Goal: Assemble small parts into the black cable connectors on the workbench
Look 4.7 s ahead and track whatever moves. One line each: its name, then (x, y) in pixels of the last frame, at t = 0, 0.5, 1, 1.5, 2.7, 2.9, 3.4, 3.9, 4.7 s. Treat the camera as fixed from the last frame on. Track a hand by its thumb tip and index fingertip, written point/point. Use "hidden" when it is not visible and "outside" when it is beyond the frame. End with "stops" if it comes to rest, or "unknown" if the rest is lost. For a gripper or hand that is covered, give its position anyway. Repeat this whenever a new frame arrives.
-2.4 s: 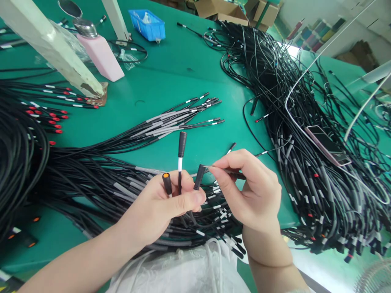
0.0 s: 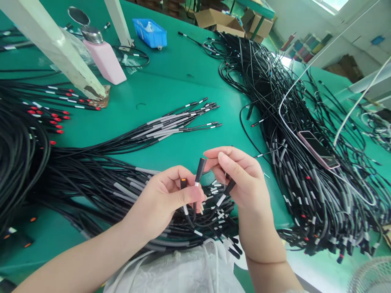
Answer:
bunch of black cables with orange-tipped connectors: (197, 182) (196, 179) (196, 185) (191, 177) (203, 183) (207, 188) (213, 190) (208, 184) (210, 184)
thin metal hand tool: (226, 173) (234, 163) (260, 171) hidden (236, 199) (236, 184) (237, 191) (232, 186) (215, 194)
left hand: (219, 189)/(195, 190) (213, 183)/(200, 195) (214, 194)/(210, 189) (203, 179)/(198, 174) (210, 199)/(197, 203) (212, 207)/(195, 209) (215, 205)/(207, 199) (216, 206)/(198, 206) (215, 209)/(203, 201)
right hand: (217, 153)/(204, 155) (239, 142)/(219, 137) (276, 137)/(265, 132) (194, 201)/(192, 199) (242, 185)/(218, 171) (225, 185)/(225, 179) (227, 190)/(226, 173) (235, 175)/(219, 162) (211, 193)/(215, 199)

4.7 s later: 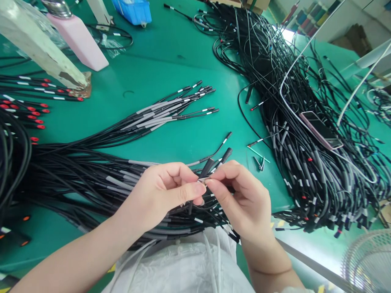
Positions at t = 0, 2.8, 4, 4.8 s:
bunch of black cables with orange-tipped connectors: (205, 172) (155, 117) (66, 126) (129, 150)
thin metal hand tool: (211, 181) hidden (181, 137) (170, 137)
left hand: (212, 197)/(197, 190) (175, 151)/(173, 157) (107, 118)/(127, 146) (174, 170)/(172, 183)
right hand: (207, 181)/(212, 187) (198, 146)/(199, 148) (131, 136)/(171, 151) (175, 137)/(152, 137)

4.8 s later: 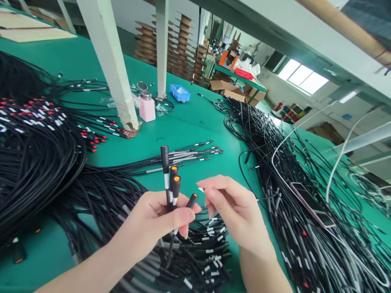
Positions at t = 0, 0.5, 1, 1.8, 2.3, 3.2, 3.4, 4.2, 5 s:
bunch of black cables with orange-tipped connectors: (172, 190) (174, 193) (178, 194) (180, 199) (177, 198) (176, 194) (176, 194) (175, 192) (179, 195)
thin metal hand tool: (204, 191) (217, 202) (216, 201) (212, 206) (209, 206) (209, 207) (208, 206) (209, 184) (210, 188)
left hand: (197, 212)/(193, 223) (197, 217)/(185, 234) (200, 218)/(181, 242) (199, 219)/(178, 245) (200, 215)/(187, 243) (197, 209)/(187, 242) (199, 208)/(189, 243) (196, 209)/(188, 218) (202, 223)/(188, 223)
right hand: (206, 192)/(196, 189) (195, 206)/(191, 207) (196, 211)/(193, 203) (198, 213)/(190, 207) (197, 215)/(190, 208) (197, 212)/(191, 210) (197, 211)/(190, 206) (204, 188)/(203, 180) (209, 177)/(205, 175)

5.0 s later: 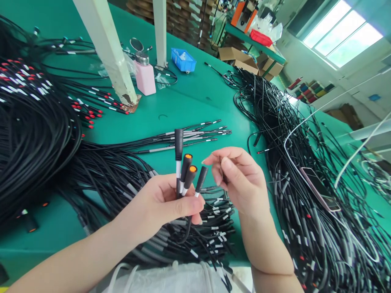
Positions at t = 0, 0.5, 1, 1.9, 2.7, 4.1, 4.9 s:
bunch of black cables with orange-tipped connectors: (185, 177) (180, 175) (180, 175) (188, 177) (202, 178) (196, 181) (203, 177)
thin metal hand tool: (222, 171) (212, 181) (216, 170) (231, 176) (234, 175) (227, 168) (227, 174)
left hand: (212, 209)/(196, 208) (209, 207)/(191, 208) (207, 194)/(197, 211) (211, 206)/(193, 205) (217, 203)/(206, 199) (217, 202)/(209, 215) (217, 198)/(202, 207)
right hand: (222, 159)/(217, 157) (205, 185)/(212, 186) (216, 170)/(220, 172) (220, 166)/(218, 153) (217, 165)/(220, 157) (214, 160)/(211, 158) (214, 164)/(209, 165)

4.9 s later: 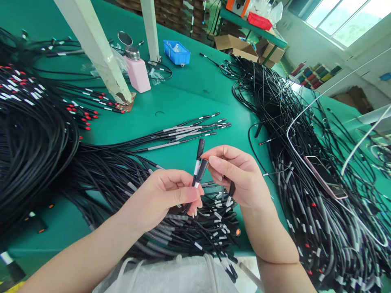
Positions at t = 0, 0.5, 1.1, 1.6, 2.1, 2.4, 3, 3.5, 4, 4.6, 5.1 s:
thin metal hand tool: (223, 167) (224, 163) (220, 168) (216, 162) (216, 164) (212, 169) (214, 170) (215, 166) (213, 163) (214, 163) (214, 167)
left hand: (213, 191)/(199, 202) (214, 193)/(209, 207) (206, 186)/(203, 203) (200, 186)/(202, 206) (196, 187)/(200, 206) (196, 187)/(198, 208) (197, 187)/(198, 207) (196, 187)/(197, 209) (193, 174)/(194, 203) (193, 178)/(197, 201) (192, 178)/(195, 201)
right hand: (209, 157)/(204, 159) (210, 159)/(202, 152) (199, 170)/(205, 171) (212, 165)/(213, 165) (212, 167)/(215, 170) (209, 172)/(210, 174) (208, 171)/(208, 173) (212, 170)/(210, 168) (214, 165)/(207, 165) (211, 164)/(210, 169) (207, 166)/(207, 171)

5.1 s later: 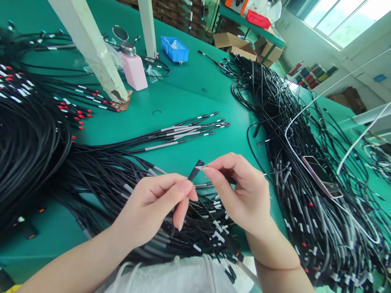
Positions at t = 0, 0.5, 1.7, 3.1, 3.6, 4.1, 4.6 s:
thin metal hand tool: (214, 170) (218, 165) (209, 174) (206, 176) (205, 176) (214, 165) (213, 166)
right hand: (207, 168)/(207, 175) (211, 165)/(216, 172) (199, 176)/(204, 181) (197, 176)/(201, 182) (195, 179)/(199, 186) (208, 166)/(212, 172) (208, 166)/(212, 174)

